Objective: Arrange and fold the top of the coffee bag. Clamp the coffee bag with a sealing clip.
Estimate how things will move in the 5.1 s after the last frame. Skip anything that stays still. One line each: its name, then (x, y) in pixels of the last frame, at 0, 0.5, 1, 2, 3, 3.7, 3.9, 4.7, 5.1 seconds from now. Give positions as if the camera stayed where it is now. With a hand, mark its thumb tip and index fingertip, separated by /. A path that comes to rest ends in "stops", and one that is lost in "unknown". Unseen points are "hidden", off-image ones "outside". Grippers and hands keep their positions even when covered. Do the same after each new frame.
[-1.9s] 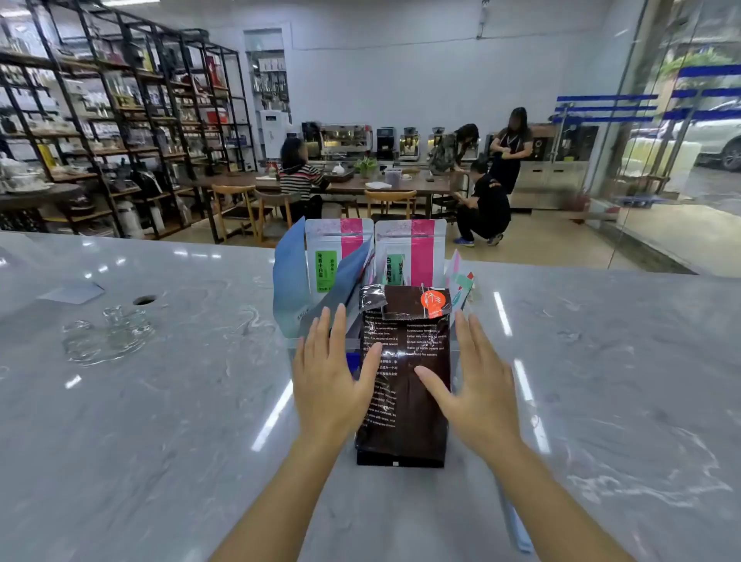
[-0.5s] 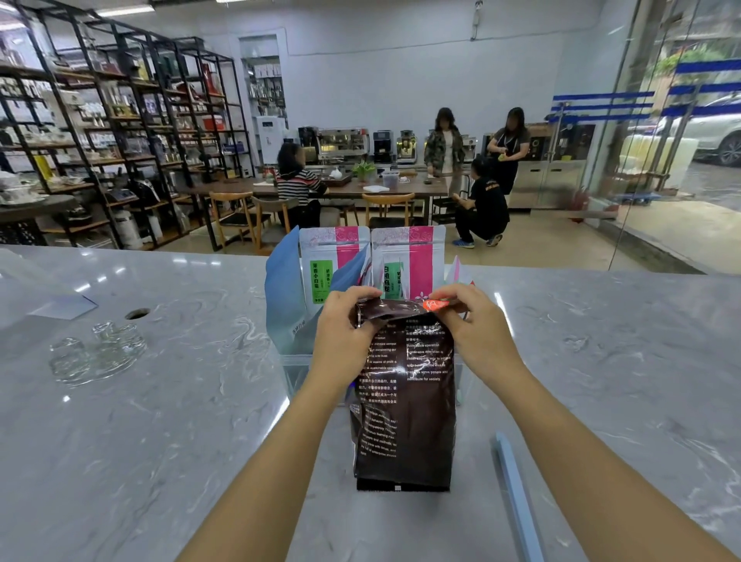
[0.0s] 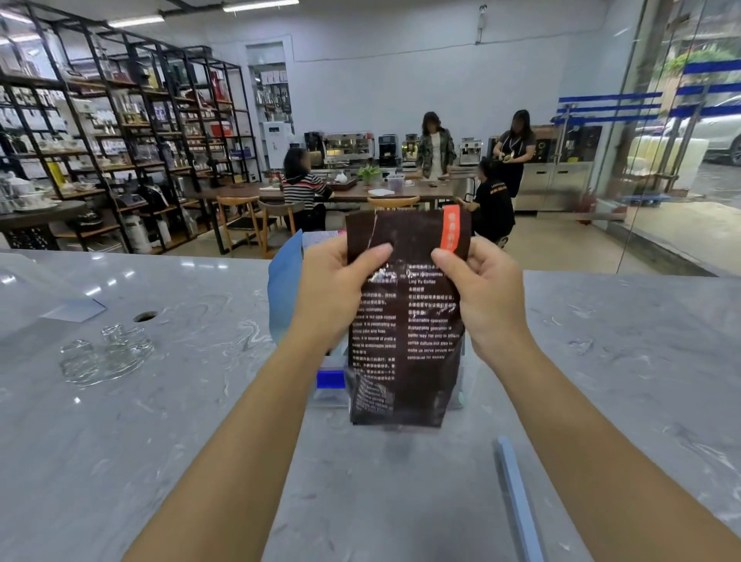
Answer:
dark brown coffee bag with orange label: (405, 319) (417, 359) (418, 391) (412, 393) (410, 387) stops
light blue sealing clip: (519, 503) (519, 503) (519, 503) (519, 503) (520, 513) (513, 364) (505, 354) (432, 326) (422, 330)
left hand: (385, 247)/(393, 243) (407, 306)/(404, 283) (404, 328)/(398, 306) (390, 313)/(398, 310) (402, 334)/(398, 322) (402, 336)/(398, 324) (402, 336)/(400, 325) (398, 337)/(410, 311) (410, 327)/(412, 306)
right hand: (435, 250)/(432, 255) (439, 273)/(438, 280) (432, 331)/(429, 320) (432, 324)/(437, 281) (475, 462)/(518, 462) (493, 365)/(518, 366) (511, 360)/(510, 353) (452, 349)/(441, 331) (444, 321)/(398, 306)

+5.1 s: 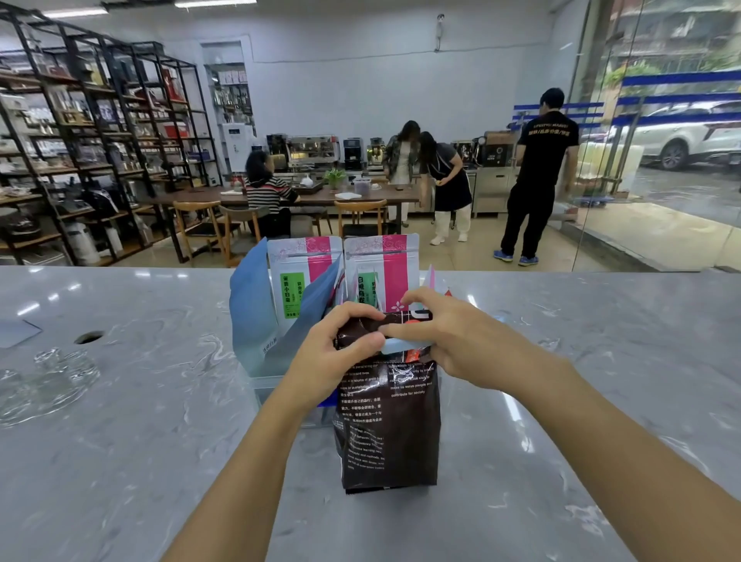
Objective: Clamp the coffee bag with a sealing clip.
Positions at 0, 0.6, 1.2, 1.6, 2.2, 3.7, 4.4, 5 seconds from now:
light blue sealing clip: (403, 345) (431, 332) (401, 325) (383, 329) (372, 337) (346, 335) (359, 326) (365, 327)
left hand: (389, 341)/(389, 318) (371, 326)/(368, 289) (369, 347)/(355, 326) (370, 353)/(351, 324) (375, 364)/(346, 333) (362, 344)/(354, 330) (373, 344)/(363, 334) (330, 327)/(347, 326)
right hand: (423, 332)/(374, 318) (443, 334)/(445, 321) (420, 330)/(415, 298) (403, 334)/(396, 308) (397, 338)/(383, 317) (332, 338)/(343, 336) (333, 333)/(350, 334) (333, 329)/(357, 337)

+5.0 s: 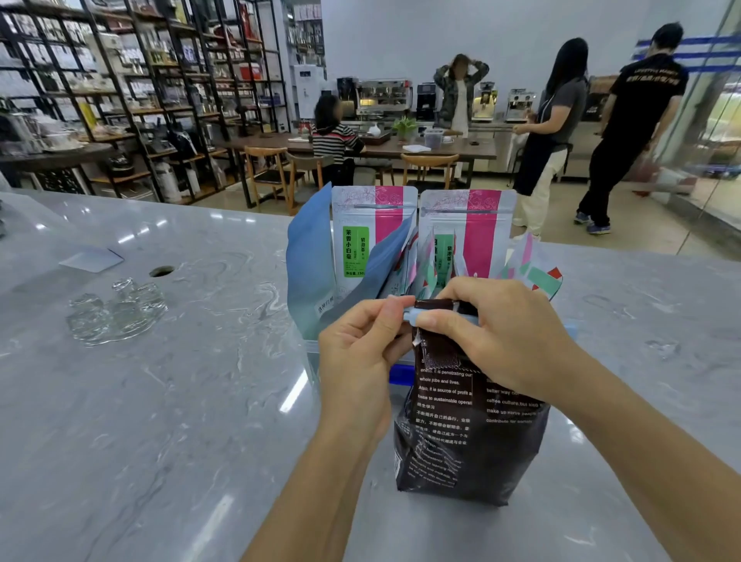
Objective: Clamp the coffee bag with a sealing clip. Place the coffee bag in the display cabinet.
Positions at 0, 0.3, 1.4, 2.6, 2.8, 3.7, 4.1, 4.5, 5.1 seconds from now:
dark brown coffee bag with orange label: (470, 410) (471, 413) (480, 419) (472, 408) (476, 409) (564, 399) outside hidden hidden
light blue sealing clip: (472, 320) (469, 324) (478, 334) (481, 326) (478, 323) (577, 287) outside hidden hidden
left hand: (402, 301)/(422, 301) (398, 306)/(419, 301) (417, 327)/(431, 306) (440, 358)/(416, 320) (446, 358)/(443, 329) (552, 437)/(520, 369) outside unknown
right hand: (407, 305)/(433, 316) (404, 311)/(427, 313) (418, 318)/(438, 320) (540, 350)/(549, 269) (541, 456)/(514, 357) (569, 469)/(600, 403) outside unknown

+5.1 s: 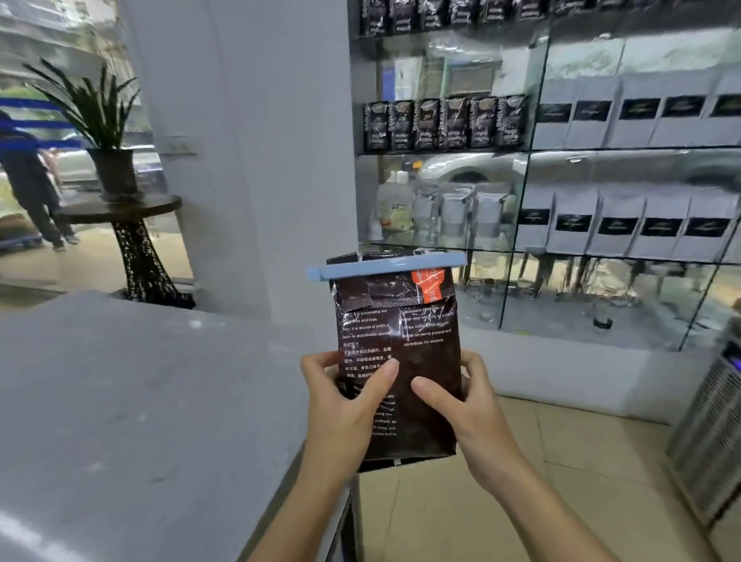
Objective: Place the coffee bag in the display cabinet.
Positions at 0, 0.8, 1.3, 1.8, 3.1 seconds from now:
dark brown coffee bag with orange label: (398, 360) (513, 208) (504, 160) (494, 115) (483, 127)
light blue sealing clip: (387, 265) (513, 165) (508, 125) (497, 86) (484, 102)
left hand: (403, 361)/(354, 353) (514, 200)/(498, 200) (502, 173)/(490, 150) (493, 129)/(482, 115) (483, 131)/(467, 128)
right hand: (405, 384)/(432, 353) (519, 209)/(522, 210) (507, 158)/(513, 160) (497, 112)/(503, 113) (486, 121)/(490, 129)

